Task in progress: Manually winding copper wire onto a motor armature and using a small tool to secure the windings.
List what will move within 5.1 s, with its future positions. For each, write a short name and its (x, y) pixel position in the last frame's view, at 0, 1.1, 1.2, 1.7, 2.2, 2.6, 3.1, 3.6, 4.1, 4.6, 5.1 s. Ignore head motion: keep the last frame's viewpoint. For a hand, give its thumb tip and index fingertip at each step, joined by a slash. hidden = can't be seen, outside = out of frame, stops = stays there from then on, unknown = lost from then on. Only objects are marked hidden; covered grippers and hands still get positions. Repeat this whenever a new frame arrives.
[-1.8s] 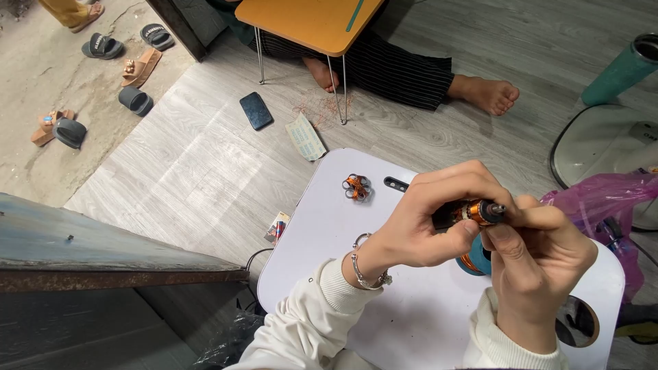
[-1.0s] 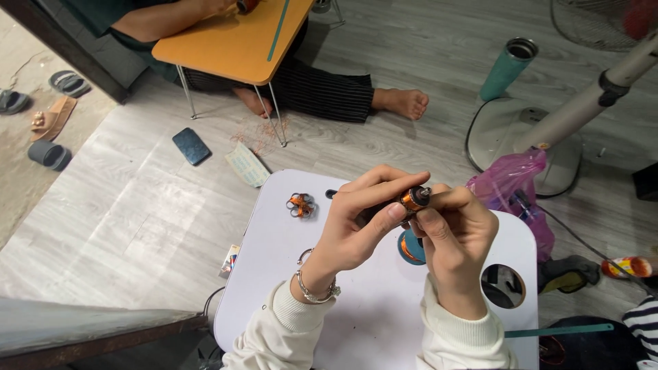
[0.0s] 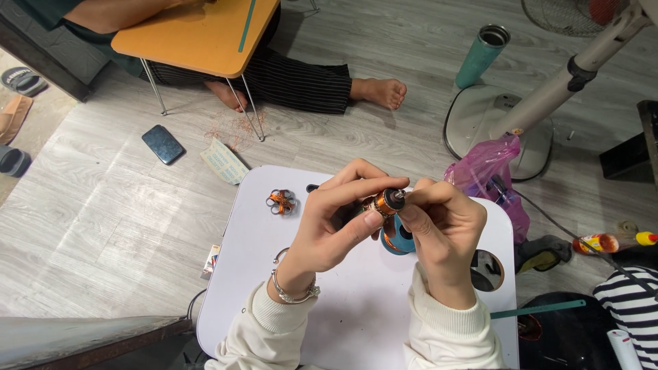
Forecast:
copper-wound motor armature: (376, 207) (380, 203) (379, 203) (378, 209) (371, 210) (370, 211) (378, 209) (382, 202) (383, 192) (383, 202) (386, 194)
left hand: (376, 213)/(398, 180) (380, 208)/(404, 179) (379, 207)/(402, 179) (376, 212)/(405, 183) (377, 217)/(401, 194) (377, 219)/(401, 194) (383, 218)/(400, 175) (381, 208)/(401, 176) (391, 199)/(395, 170) (403, 217)/(409, 179) (390, 197)/(402, 168)
right hand: (400, 204)/(402, 208) (401, 206)/(411, 208) (400, 207)/(409, 210) (395, 218)/(402, 218) (391, 217)/(400, 215) (392, 219)/(398, 216) (397, 216)/(406, 217) (400, 204)/(403, 208) (398, 192)/(403, 197) (407, 194)/(410, 199) (406, 192)/(411, 198)

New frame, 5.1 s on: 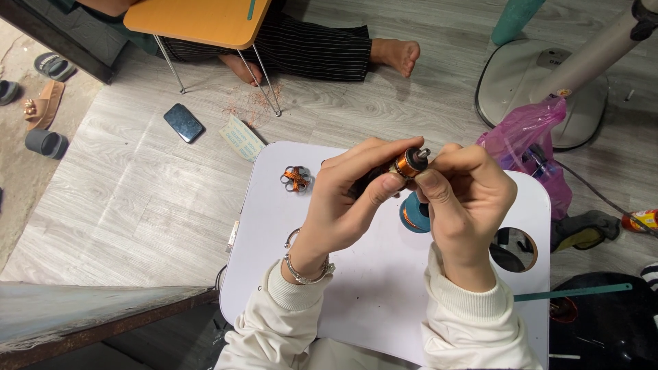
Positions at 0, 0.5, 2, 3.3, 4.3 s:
copper-wound motor armature: (395, 171) (393, 178) (366, 200) (380, 188) (383, 183)
left hand: (399, 174)/(414, 140) (394, 177)/(418, 145) (384, 214)/(402, 191) (391, 203)/(411, 149) (393, 193)/(410, 156)
right hand: (420, 168)/(426, 174) (407, 173)/(414, 180) (403, 195)/(407, 201) (418, 180)/(427, 187) (411, 188)/(420, 193)

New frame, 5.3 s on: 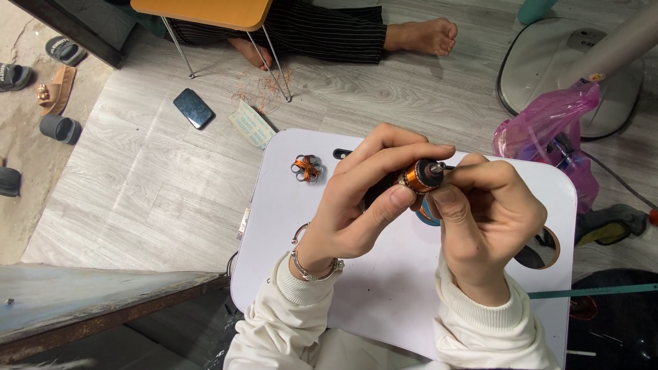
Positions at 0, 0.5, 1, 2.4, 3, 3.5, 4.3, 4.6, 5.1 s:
copper-wound motor armature: (408, 181) (405, 179) (404, 183) (372, 212) (395, 188) (389, 183) (388, 180) (392, 178) (394, 176)
left hand: (406, 190)/(442, 149) (405, 188)/(438, 147) (403, 186)/(441, 155) (382, 226)/(415, 204) (394, 197)/(430, 151) (395, 194)/(431, 156) (394, 183)/(430, 159) (399, 186)/(429, 145) (398, 174)/(407, 138)
right hand: (439, 185)/(448, 189) (442, 182)/(451, 190) (440, 186)/(449, 192) (406, 214)/(420, 218) (426, 191)/(436, 195) (425, 189)/(434, 195) (422, 183)/(433, 190) (428, 180)/(437, 186) (417, 178)/(429, 162)

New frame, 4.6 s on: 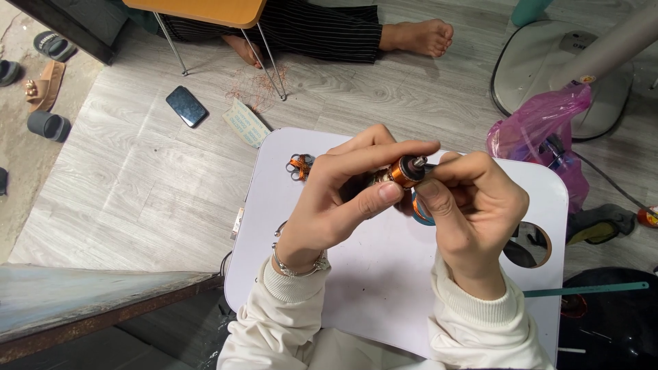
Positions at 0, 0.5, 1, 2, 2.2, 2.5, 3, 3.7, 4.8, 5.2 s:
copper-wound motor armature: (391, 178) (392, 176) (396, 172) (400, 180) (402, 183) (410, 177) (401, 186) (404, 188) (381, 200) (374, 206)
left hand: (398, 186)/(428, 145) (396, 174)/(406, 138) (419, 200)/(415, 141) (415, 201)/(420, 150) (412, 206)/(423, 154) (412, 190)/(424, 152) (403, 184)/(426, 159) (400, 183)/(428, 168) (394, 216)/(416, 186) (389, 217)/(401, 198)
right hand: (426, 180)/(434, 187) (414, 179)/(426, 162) (431, 165)/(440, 157) (433, 185)/(438, 181) (433, 188)/(439, 185) (436, 188)/(443, 183) (432, 193)/(433, 187) (435, 197)/(441, 196) (424, 195)/(438, 204) (416, 202)/(433, 208)

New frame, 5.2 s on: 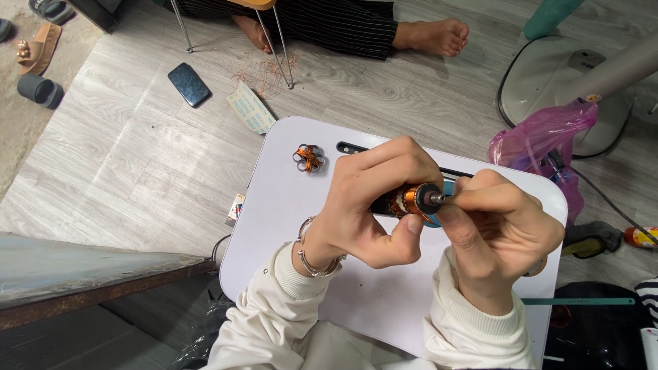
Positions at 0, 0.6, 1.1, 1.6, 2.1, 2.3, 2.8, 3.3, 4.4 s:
copper-wound motor armature: (404, 200) (410, 203) (407, 203) (406, 202) (418, 197) (427, 193) (422, 195) (421, 193) (427, 193)
left hand: (423, 213)/(431, 195) (419, 214)/(432, 200) (419, 215)/(430, 198) (418, 214)/(429, 200) (428, 213)/(466, 173) (434, 199)/(475, 158) (443, 211)/(477, 172) (434, 204)/(471, 170) (431, 201)/(467, 172)
right hand: (439, 201)/(454, 209) (440, 205)/(455, 211) (441, 206)/(454, 211) (435, 205)/(448, 214) (448, 201)/(459, 205) (456, 200)/(465, 206) (446, 203)/(454, 196) (457, 206)/(460, 201) (451, 202)/(454, 202)

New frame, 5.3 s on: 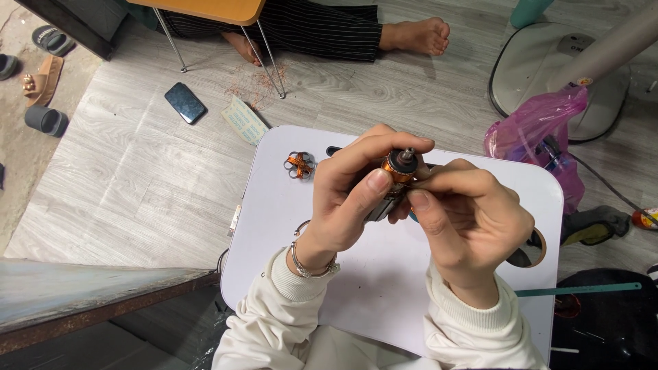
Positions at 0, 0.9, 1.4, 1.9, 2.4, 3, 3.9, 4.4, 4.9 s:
copper-wound motor armature: (391, 185) (392, 186) (386, 181) (391, 187) (395, 195) (393, 197) (373, 191) (354, 179) (334, 172)
left hand: (384, 172)/(422, 144) (386, 177)/(426, 155) (383, 172)/(418, 149) (383, 175)/(415, 157) (386, 174)/(418, 166) (382, 185)/(412, 167) (361, 177)/(388, 150) (336, 162)/(357, 137) (312, 156)/(332, 126)
right hand: (414, 191)/(423, 185) (414, 184)/(434, 183) (421, 182)/(432, 183) (427, 179)/(442, 178) (426, 187)/(446, 187) (419, 198)/(426, 195) (399, 213)/(400, 190) (384, 214)/(380, 191) (357, 216)/(370, 192)

